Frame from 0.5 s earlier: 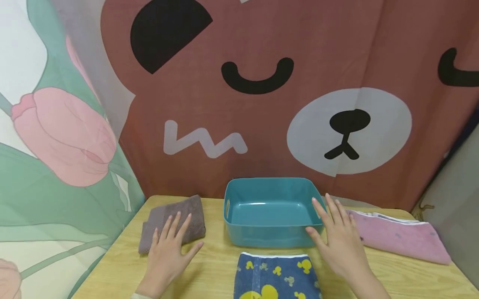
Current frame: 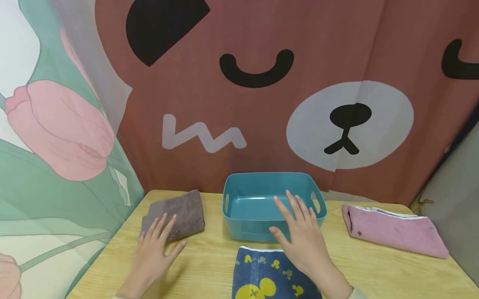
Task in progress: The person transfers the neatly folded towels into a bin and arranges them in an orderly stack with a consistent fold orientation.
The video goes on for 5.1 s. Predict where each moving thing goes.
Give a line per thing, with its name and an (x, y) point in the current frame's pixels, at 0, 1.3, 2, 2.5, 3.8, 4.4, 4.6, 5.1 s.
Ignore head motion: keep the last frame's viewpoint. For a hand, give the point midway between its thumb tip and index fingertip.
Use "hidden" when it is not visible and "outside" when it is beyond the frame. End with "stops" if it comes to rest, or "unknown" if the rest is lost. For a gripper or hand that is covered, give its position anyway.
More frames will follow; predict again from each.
folded mauve-brown towel: (174, 216) (174, 216) (174, 216) (174, 216) (172, 221) (171, 223) (171, 224) (170, 227)
left hand: (183, 229) (152, 226) (149, 222) (148, 222) (147, 233) (149, 235) stops
right hand: (275, 213) (199, 214) (198, 209) (199, 211) (203, 219) (199, 225) stops

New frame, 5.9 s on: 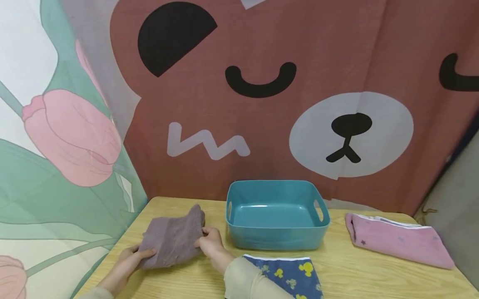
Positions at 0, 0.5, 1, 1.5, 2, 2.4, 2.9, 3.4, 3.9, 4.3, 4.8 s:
folded mauve-brown towel: (172, 240) (168, 243) (169, 249) (170, 253) (174, 250) (187, 248) (210, 249) (230, 250) (248, 251) (260, 254) (280, 251)
left hand: (155, 247) (151, 251) (151, 256) (152, 257) (155, 257) (165, 253) (183, 251) (199, 253) (217, 253) (230, 259) (250, 256)
right hand: (198, 238) (196, 241) (195, 249) (194, 251) (203, 252) (221, 249) (244, 251) (267, 256) (286, 258) (297, 265) (315, 260)

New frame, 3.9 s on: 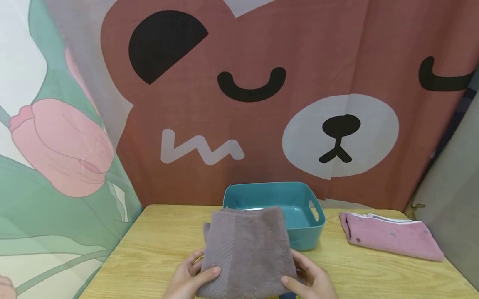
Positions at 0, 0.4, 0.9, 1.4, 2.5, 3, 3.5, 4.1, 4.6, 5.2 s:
folded mauve-brown towel: (247, 253) (259, 255) (279, 251) (278, 237) (267, 209) (268, 200) (269, 201) (271, 206) (270, 207) (264, 216)
left hand: (216, 257) (229, 262) (248, 258) (252, 239) (246, 215) (247, 206) (247, 206) (250, 211) (251, 216) (250, 204)
right hand: (284, 259) (295, 264) (313, 259) (311, 243) (299, 213) (298, 204) (298, 205) (300, 212) (298, 214) (298, 209)

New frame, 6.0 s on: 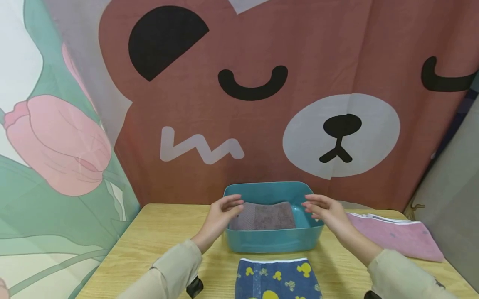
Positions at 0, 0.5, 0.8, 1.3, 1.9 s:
left hand: (244, 201) (239, 214) (236, 227) (236, 252) (233, 272)
right hand: (308, 201) (315, 213) (320, 224) (325, 239) (328, 259)

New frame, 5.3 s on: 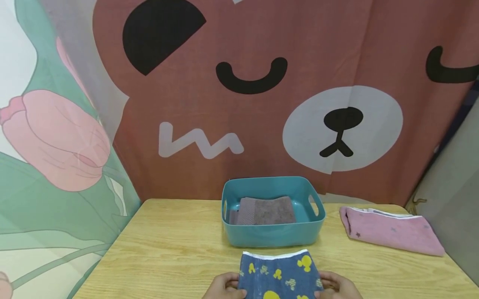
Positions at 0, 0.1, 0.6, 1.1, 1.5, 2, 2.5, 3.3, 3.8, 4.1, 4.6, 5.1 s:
blue towel with yellow mouse print: (279, 278) (280, 278) (280, 276) (280, 273) (281, 271) (281, 267) (281, 257) (278, 232) (276, 219) (275, 211) (275, 200) (276, 193)
left hand: (245, 287) (245, 287) (245, 283) (246, 281) (245, 274) (240, 268) (238, 254) (238, 228) (238, 216) (237, 208) (239, 195) (241, 190)

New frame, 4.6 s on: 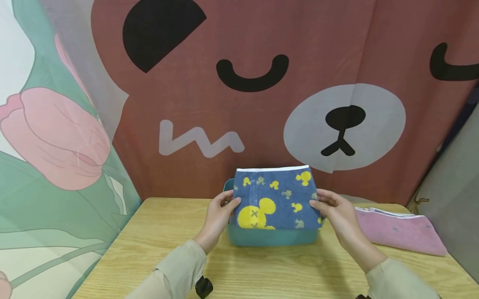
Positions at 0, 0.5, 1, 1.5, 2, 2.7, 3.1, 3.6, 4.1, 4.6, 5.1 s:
blue towel with yellow mouse print: (276, 199) (279, 192) (281, 193) (278, 194) (276, 198) (273, 203) (268, 213) stops
left hand: (239, 195) (242, 190) (244, 189) (243, 191) (243, 195) (244, 199) (244, 199) (244, 195) (258, 193) (282, 200) (307, 204)
right hand: (315, 194) (314, 187) (313, 187) (309, 189) (307, 194) (306, 198) (307, 195) (307, 193) (317, 192) (345, 196) (364, 202)

